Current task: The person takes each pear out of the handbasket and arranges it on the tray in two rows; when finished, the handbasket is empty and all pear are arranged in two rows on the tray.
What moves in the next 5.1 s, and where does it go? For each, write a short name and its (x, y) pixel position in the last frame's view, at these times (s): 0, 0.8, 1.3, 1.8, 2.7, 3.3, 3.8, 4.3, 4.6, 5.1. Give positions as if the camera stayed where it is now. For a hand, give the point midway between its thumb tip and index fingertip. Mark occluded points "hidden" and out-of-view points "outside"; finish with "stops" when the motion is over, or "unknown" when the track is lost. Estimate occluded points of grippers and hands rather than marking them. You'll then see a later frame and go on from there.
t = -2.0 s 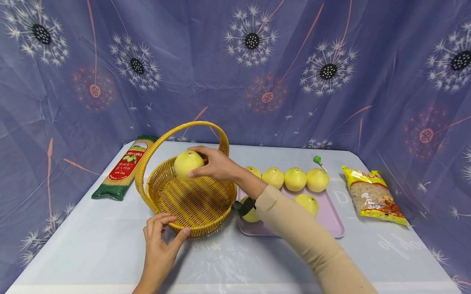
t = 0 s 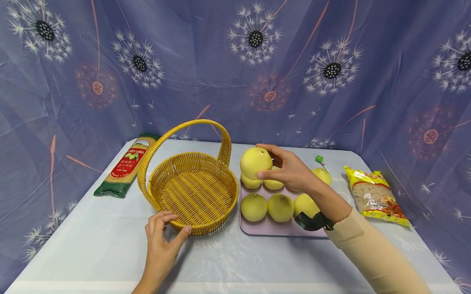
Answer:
yellow pear: (256, 163) (287, 168) (304, 174) (322, 182) (335, 199) (334, 206) stops
right hand: (257, 160) (291, 166) (309, 170) (327, 180) (341, 197) (337, 204) (336, 206) (338, 206) (338, 206) (342, 197)

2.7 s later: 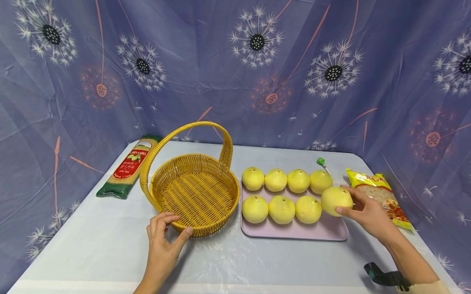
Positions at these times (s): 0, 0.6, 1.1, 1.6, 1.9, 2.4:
yellow pear: (336, 201) (335, 208) stops
right hand: (342, 199) (339, 206) (338, 208) (339, 208) (339, 208) (343, 199)

